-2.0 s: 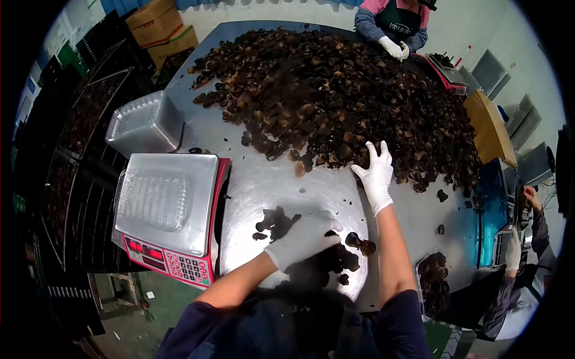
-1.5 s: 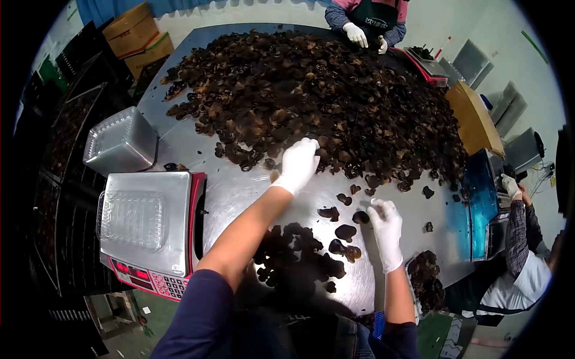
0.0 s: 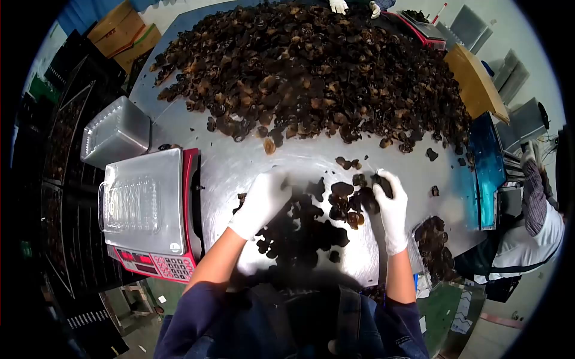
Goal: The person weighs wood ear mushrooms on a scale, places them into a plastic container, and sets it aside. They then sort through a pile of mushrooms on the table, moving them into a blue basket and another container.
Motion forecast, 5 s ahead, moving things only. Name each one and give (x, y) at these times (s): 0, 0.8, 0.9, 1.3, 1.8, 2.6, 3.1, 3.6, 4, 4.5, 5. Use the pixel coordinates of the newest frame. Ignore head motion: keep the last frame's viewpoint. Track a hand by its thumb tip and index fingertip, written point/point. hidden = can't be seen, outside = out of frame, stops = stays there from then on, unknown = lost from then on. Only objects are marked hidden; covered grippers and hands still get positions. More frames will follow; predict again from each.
clear plastic tray: (132, 206) (132, 206) (132, 206) (132, 206) (132, 206) (132, 206) (132, 206) (132, 206) (132, 206) (132, 206) (169, 201)
large handful of wood ear mushrooms: (296, 229) (283, 222) (283, 222) (286, 231) (296, 229) (294, 222) (124, 195) (128, 203) (124, 203) (124, 203) (167, 200)
left hand: (284, 186)/(287, 183) (297, 272)/(306, 262) (294, 272)/(310, 261) (275, 287)/(264, 244) (271, 255)/(271, 190) (275, 234)/(271, 210) (120, 215)/(108, 186) (116, 223)/(98, 187) (89, 207)/(83, 193) (91, 197)/(92, 189) (123, 199)/(120, 188)
right hand: (376, 188)/(378, 176) (361, 182)/(360, 177) (372, 192)/(373, 187) (368, 299)/(385, 278) (291, 265)/(313, 216) (277, 237)/(277, 217) (124, 218)/(114, 186) (143, 228)/(120, 182) (129, 208)/(126, 168) (153, 190)/(155, 161) (196, 185)/(197, 180)

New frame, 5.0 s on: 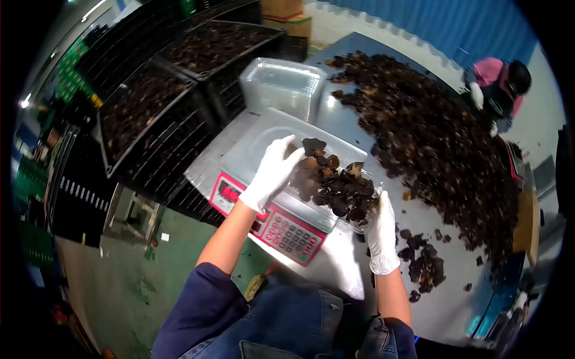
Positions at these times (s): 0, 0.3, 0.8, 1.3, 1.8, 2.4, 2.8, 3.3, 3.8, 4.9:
clear plastic tray: (334, 184) (396, 237) (450, 323) (455, 319) (455, 319) (458, 314) (459, 319) (459, 319) (459, 319) hidden
large handful of wood ear mushrooms: (336, 183) (398, 236) (450, 324) (455, 319) (455, 319) (459, 313) (459, 318) (459, 318) (459, 318) hidden
handful of wood ear mushrooms: (425, 264) (425, 264) (425, 264) (425, 264) (416, 265) (405, 267) (425, 276) (417, 255) (420, 268) (408, 260)
left hand: (301, 152)/(292, 139) (382, 218)/(380, 186) outside unknown
right hand: (383, 192)/(372, 186) (442, 251)/(436, 241) (461, 341)/(460, 334) (454, 345)/(459, 346) (430, 265)/(434, 258) (466, 322)/(471, 320) (462, 333)/(471, 332) (431, 319)/(438, 312) (433, 283)/(442, 273) (429, 280)/(432, 273)

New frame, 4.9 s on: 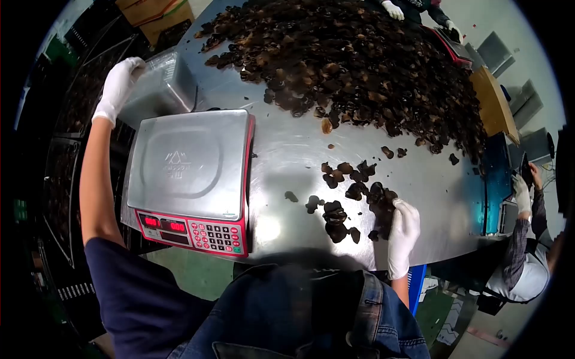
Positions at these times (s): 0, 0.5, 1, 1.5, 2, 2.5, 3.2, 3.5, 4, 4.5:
clear plastic tray: (153, 74) (166, 166) stops
handful of wood ear mushrooms: (359, 199) (356, 207) (368, 202) (374, 189) (360, 162) (159, 163) stops
left hand: (141, 79)/(145, 73) (234, 224)/(228, 191) (346, 240)/(333, 184) (365, 194)/(381, 167) (344, 168)/(345, 153) (157, 182)/(152, 151) (264, 219)/(269, 189) (299, 207)/(305, 198) (371, 169)/(374, 143) (354, 158)/(359, 146)
right hand: (396, 212)/(396, 204) (349, 178)/(347, 171) (365, 242)/(397, 198) (367, 208)/(382, 172) (352, 174)/(355, 150) (161, 182)/(150, 144) (346, 231)/(351, 211) (364, 225)/(362, 217) (393, 161)/(387, 145) (365, 166)/(361, 143)

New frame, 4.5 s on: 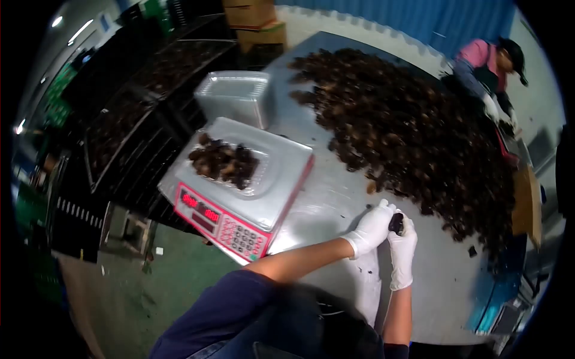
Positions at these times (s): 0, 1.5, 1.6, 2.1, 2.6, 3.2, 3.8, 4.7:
left hand: (383, 221)/(391, 212) (327, 328)/(349, 321) outside (403, 354)/(413, 345) (362, 188)/(346, 162) (360, 187)/(346, 162) (361, 189)/(347, 163) (366, 190)/(348, 164)
right hand: (390, 231)/(393, 210) (406, 335)/(423, 337) (410, 350)/(424, 355) (348, 214)/(372, 202) (428, 353)/(439, 353) (445, 198)/(452, 195) (496, 263)/(500, 264) (447, 190)/(457, 191)

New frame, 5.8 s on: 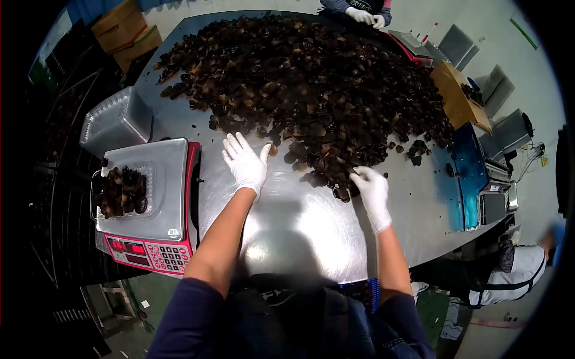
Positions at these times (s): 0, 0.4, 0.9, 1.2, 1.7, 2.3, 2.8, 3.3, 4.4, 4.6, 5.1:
handful of wood ear mushroom pieces: hidden hidden (300, 203) (301, 208) (301, 208) (301, 208) (301, 208) (298, 213) (307, 215) (307, 215) (302, 211)
left hand: (267, 146)/(235, 134) (289, 159)/(268, 134) (285, 229)/(278, 207) (279, 218)/(264, 196) (293, 173)/(296, 171) (336, 280)/(347, 278) (291, 189)/(287, 169) (298, 166)/(304, 143) (310, 166)/(306, 158) (300, 167)/(296, 164) (277, 188)/(273, 183)
right hand: (354, 179)/(358, 174) (383, 245)/(393, 231) (315, 202)/(316, 184) (320, 195)/(319, 184) (344, 179)/(341, 174) (315, 190)/(316, 178) (380, 273)/(382, 270) (315, 222)/(319, 200) (378, 266)/(378, 258) (355, 223)/(363, 207) (358, 195)/(361, 187)

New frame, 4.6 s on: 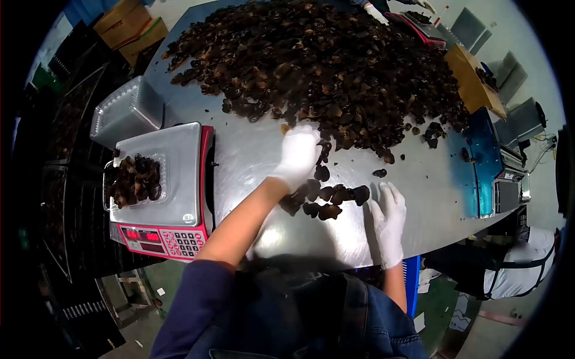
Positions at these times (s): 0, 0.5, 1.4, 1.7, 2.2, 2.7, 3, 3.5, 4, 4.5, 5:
handful of wood ear mushroom pieces: (323, 197) (319, 193) (320, 195) (322, 196) (311, 195) (316, 203) (325, 189) (170, 164) (135, 174) (140, 177) (140, 177)
left hand: (317, 148)/(312, 145) (294, 169)/(289, 164) (305, 154)/(301, 146) (309, 180)/(313, 170) (272, 220)/(260, 173) (307, 212)/(316, 182) (310, 189)/(313, 179) (164, 182)/(156, 158) (122, 189)/(112, 163) (103, 184)/(93, 179) (85, 189)/(88, 181)
right hand: (372, 205)/(380, 189) (375, 177)/(379, 169) (383, 247)/(384, 234) (345, 180)/(351, 165) (381, 263)/(392, 237) (311, 225)/(318, 188) (319, 197)/(322, 174) (307, 194)/(303, 167) (139, 138)/(135, 130) (112, 143)/(115, 136) (266, 188)/(262, 173)

